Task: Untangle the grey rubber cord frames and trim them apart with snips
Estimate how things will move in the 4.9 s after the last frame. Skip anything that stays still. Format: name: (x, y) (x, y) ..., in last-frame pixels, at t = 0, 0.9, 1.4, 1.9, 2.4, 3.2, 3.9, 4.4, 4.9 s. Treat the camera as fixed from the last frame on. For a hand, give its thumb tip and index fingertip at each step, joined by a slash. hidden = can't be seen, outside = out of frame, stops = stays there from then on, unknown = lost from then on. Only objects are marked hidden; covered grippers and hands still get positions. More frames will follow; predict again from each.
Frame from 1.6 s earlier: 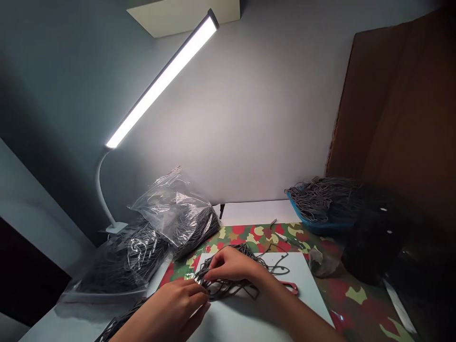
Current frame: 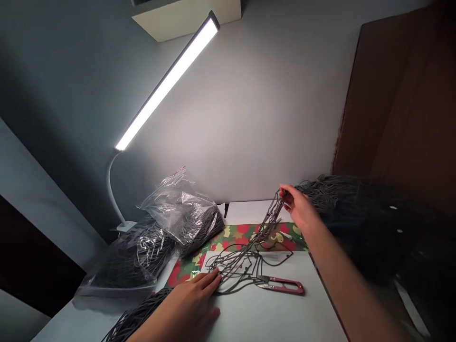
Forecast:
bunch of grey rubber cord frames: (271, 219) (240, 338) outside (265, 335) (265, 328) (264, 338) (263, 333) (261, 332) outside
left hand: (214, 312)/(224, 278) (214, 270)/(225, 275) outside (257, 337)/(253, 338) (248, 310)/outside (259, 335)/outside (259, 325)/outside (253, 307)/outside (249, 336)/outside
right hand: (280, 183)/(277, 185) (243, 328)/(262, 324) outside/(276, 338) (276, 330)/outside (278, 327)/outside (271, 337)/outside (268, 318)/outside (271, 317)/outside (275, 341)/outside

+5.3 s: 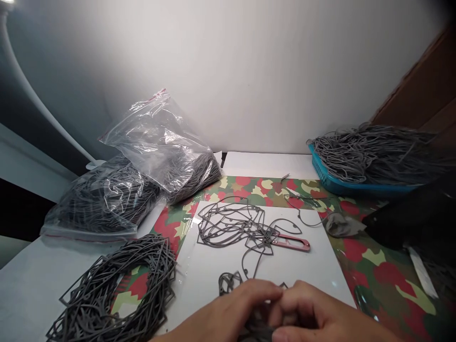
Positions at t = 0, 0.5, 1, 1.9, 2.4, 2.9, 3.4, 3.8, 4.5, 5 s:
bunch of grey rubber cord frames: (256, 321) (267, 321) (268, 318) (272, 305) (260, 296) (257, 309) (258, 321) (265, 309) (264, 305) (265, 305)
left hand: (267, 341)/(277, 291) (277, 333)/outside (259, 312)/(239, 339) (264, 305)/(247, 325) (240, 259)/(221, 294) (239, 271)/(239, 278) (269, 334)/(278, 304) (253, 309)/(253, 310) (254, 298)/(255, 280) (263, 310)/(255, 302)
right hand: (272, 339)/outside outside/(285, 336) outside/(299, 326) (293, 305)/(301, 307) (300, 319)/(296, 303) (287, 326)/(288, 318) outside/(277, 328) (283, 341)/(284, 323) (279, 303)/(279, 307) (276, 281)/(281, 299)

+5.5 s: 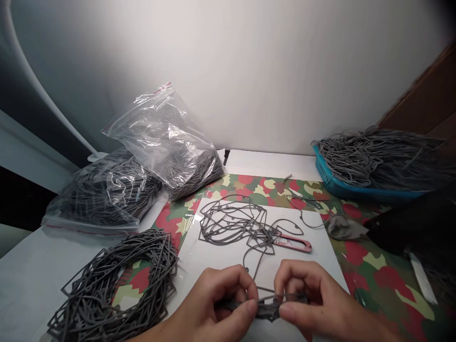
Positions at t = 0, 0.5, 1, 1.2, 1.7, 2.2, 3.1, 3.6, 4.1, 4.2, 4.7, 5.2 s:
bunch of grey rubber cord frames: (266, 308) (269, 313) (271, 313) (271, 308) (270, 303) (266, 306) (270, 318) (273, 324) (274, 324) (272, 322) (269, 319) (263, 315)
left hand: (263, 298)/(253, 312) (268, 298)/(251, 320) (269, 308)/(254, 319) (268, 300)/(257, 313) (270, 300)/(257, 306) (271, 310)/(251, 314) (280, 328)/(258, 326) outside/(253, 339) outside/(254, 334) (277, 335)/(254, 328) (281, 330)/(255, 328) (266, 311)/(258, 282)
right hand: (276, 313)/(278, 307) (280, 319)/(280, 314) (281, 303)/(283, 314) (280, 292)/(282, 316) (281, 285)/(291, 315) (275, 296)/(281, 310) (266, 336)/(269, 315) outside/(278, 327) outside/(276, 325) outside/(274, 323) (273, 328)/(275, 323) (270, 330)/(275, 331)

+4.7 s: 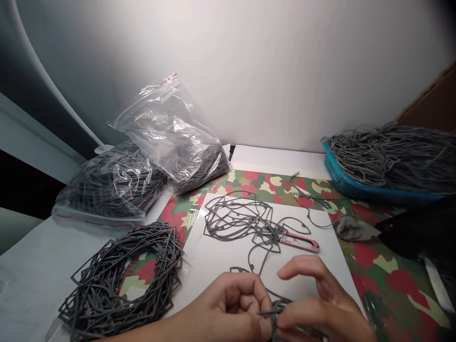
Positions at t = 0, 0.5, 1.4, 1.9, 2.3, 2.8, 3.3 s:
bunch of grey rubber cord frames: (276, 318) (270, 314) (270, 307) (274, 307) (272, 309) (267, 306) (271, 305)
left hand: (291, 332)/(261, 326) (275, 311)/(264, 279) (274, 305)/(263, 306) (278, 317)/(268, 316) (273, 324)/(281, 311) (278, 327)/(271, 323) (265, 304)/(266, 307)

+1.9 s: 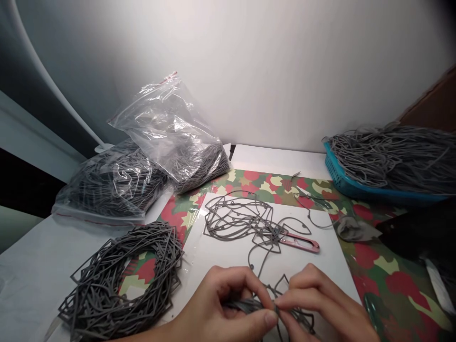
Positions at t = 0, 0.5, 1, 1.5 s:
left hand: (278, 318)/(269, 317) (274, 325)/(282, 313) (279, 328)/(272, 324) (266, 305)/(267, 308)

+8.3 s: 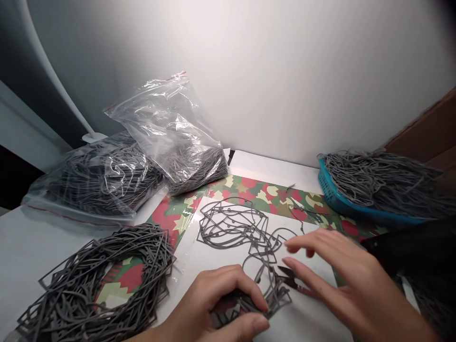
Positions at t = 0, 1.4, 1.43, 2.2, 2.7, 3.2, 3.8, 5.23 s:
bunch of grey rubber cord frames: (264, 301) (256, 314) (256, 316) (250, 306) (264, 341) (273, 341) (262, 326) (262, 325)
left hand: (269, 323)/(264, 319) (215, 283)/(221, 266) (216, 280)/(222, 265) outside/(287, 320) outside (277, 341)/outside (229, 281)/(209, 306) (269, 340)/outside
right hand: (296, 255)/(288, 256) outside/(310, 341) outside unknown

